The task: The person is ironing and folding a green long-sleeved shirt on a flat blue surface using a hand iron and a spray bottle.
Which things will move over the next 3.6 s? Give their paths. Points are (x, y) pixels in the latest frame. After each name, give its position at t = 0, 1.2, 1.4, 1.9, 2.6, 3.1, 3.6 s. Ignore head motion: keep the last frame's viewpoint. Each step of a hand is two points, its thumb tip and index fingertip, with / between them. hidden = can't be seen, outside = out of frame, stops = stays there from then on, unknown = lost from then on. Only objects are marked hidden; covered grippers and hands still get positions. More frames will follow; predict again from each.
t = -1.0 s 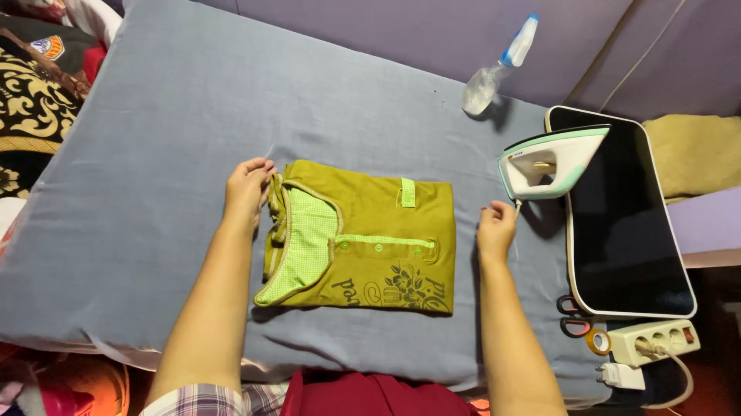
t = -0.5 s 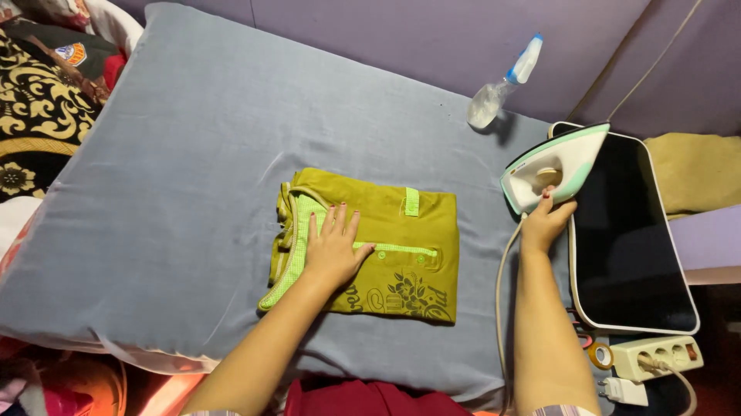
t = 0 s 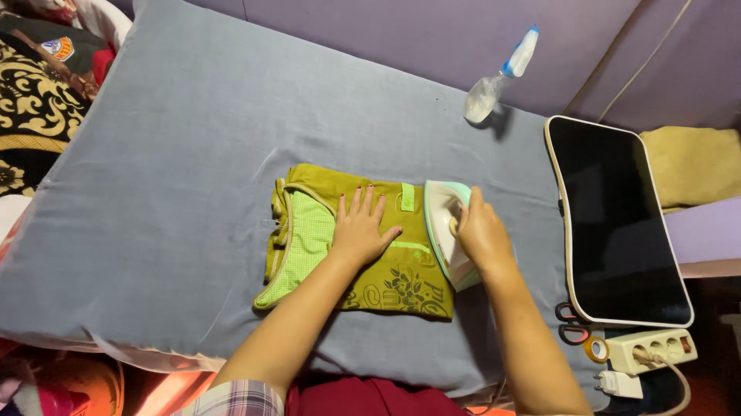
white and mint green clothes iron: (453, 231) (306, 272) (307, 285) (349, 218) (367, 309) (447, 314) (485, 229)
left hand: (400, 228)/(381, 193) (240, 241)/(238, 242) (227, 251)/(226, 251) (287, 217)/(278, 194) (332, 213)/(328, 194) (377, 233)/(361, 200) (408, 241)/(389, 204)
right hand: (464, 205)/(474, 191) (300, 260)/(314, 231) (304, 267)/(317, 236) (343, 191)/(354, 183) (379, 314)/(385, 278) (455, 301)/(456, 272) (498, 206)/(511, 198)

